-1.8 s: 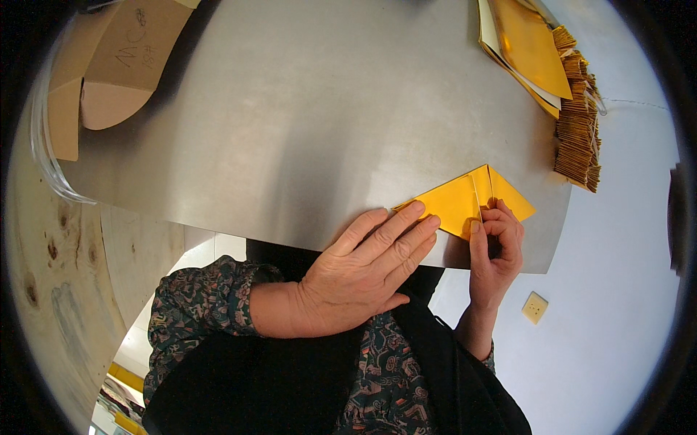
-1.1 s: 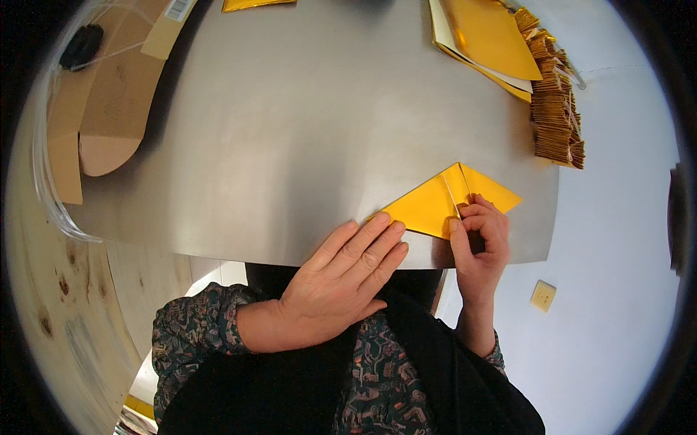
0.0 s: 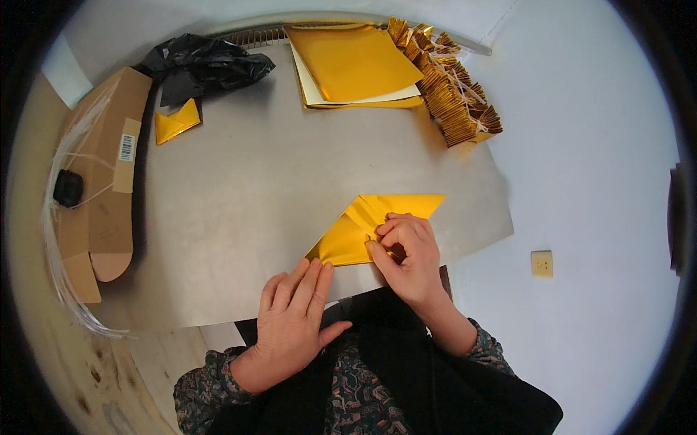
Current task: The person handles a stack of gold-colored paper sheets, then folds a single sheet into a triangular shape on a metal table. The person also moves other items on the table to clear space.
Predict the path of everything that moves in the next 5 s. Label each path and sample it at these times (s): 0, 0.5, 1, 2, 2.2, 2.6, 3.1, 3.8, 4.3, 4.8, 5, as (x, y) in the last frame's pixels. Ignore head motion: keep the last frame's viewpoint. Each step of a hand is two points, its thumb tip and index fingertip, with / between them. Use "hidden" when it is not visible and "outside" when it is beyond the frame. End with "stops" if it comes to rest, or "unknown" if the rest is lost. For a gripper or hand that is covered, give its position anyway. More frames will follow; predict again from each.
folded gold paper sheet: (367, 226) (366, 226) (366, 223) (364, 221) (363, 219) (362, 219) (360, 229) (373, 263) (354, 228) (357, 232) (356, 234)
left hand: (341, 327)/(329, 267) (339, 305)/(333, 258) (351, 289)/(346, 242) (346, 291)/(355, 248) (331, 290)/(325, 249) (317, 287)/(309, 251) (315, 284)/(311, 261) (321, 283)/(324, 275) (327, 230)/(322, 207) (359, 256)/(333, 215) (356, 259)/(330, 218)
right hand: (375, 245)/(388, 245) (375, 240)/(385, 236) (368, 236)/(375, 230) (377, 241)/(385, 210) (377, 238)/(383, 209) (377, 238)/(384, 209) (376, 255)/(378, 232) (413, 245)/(404, 238) (364, 200)/(345, 185) (365, 277)/(360, 241) (364, 294)/(360, 259)

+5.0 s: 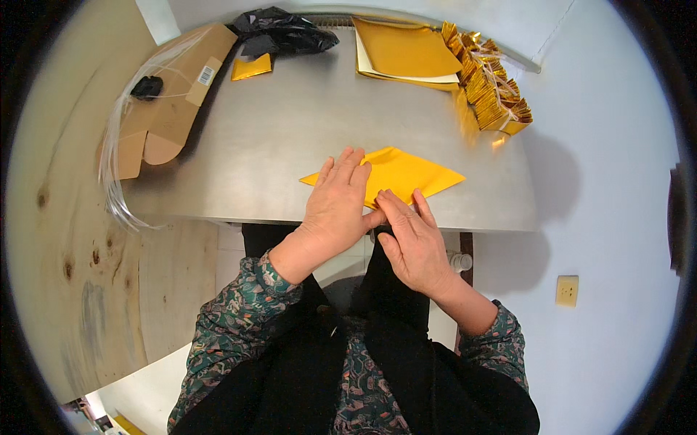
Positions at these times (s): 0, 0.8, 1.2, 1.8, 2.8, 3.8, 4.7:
folded gold paper sheet: (383, 177) (384, 180) (377, 181) (382, 182) (381, 182) (390, 194) (381, 190)
left hand: (381, 209)/(364, 163) (382, 211)/(365, 166) (383, 209)/(371, 163) (387, 210)/(375, 166) (318, 226)/(309, 176) (358, 226)/(359, 186) (363, 242)/(361, 195)
right hand: (379, 235)/(382, 195) (459, 203)/(456, 180) (380, 185)/(377, 159) (385, 179)/(382, 152) (381, 183)/(383, 150) (405, 229)/(397, 208) (393, 172)/(397, 154)

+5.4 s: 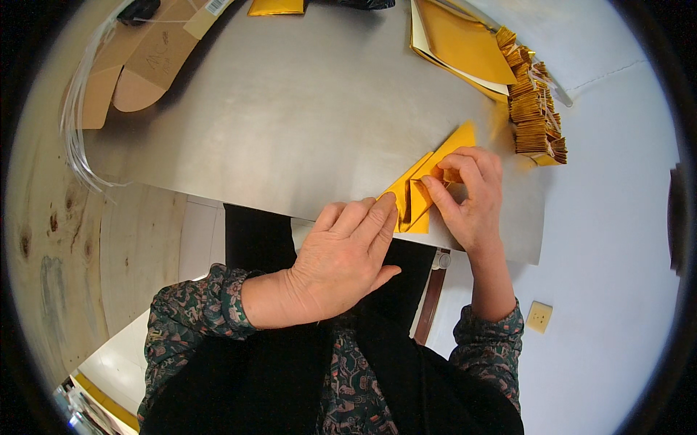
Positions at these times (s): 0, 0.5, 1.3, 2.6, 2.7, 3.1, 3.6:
left hand: (387, 270)/(389, 208) (395, 278)/(393, 212) (397, 279)/(394, 214) (407, 174)/(421, 164) (408, 173)/(423, 164) (407, 176)/(423, 162) (410, 176)/(423, 158)
right hand: (430, 179)/(445, 167) (427, 179)/(443, 167) (425, 178)/(442, 165) (416, 181)/(436, 168) (416, 182)/(435, 168) (417, 184)/(435, 167) (419, 183)/(431, 160)

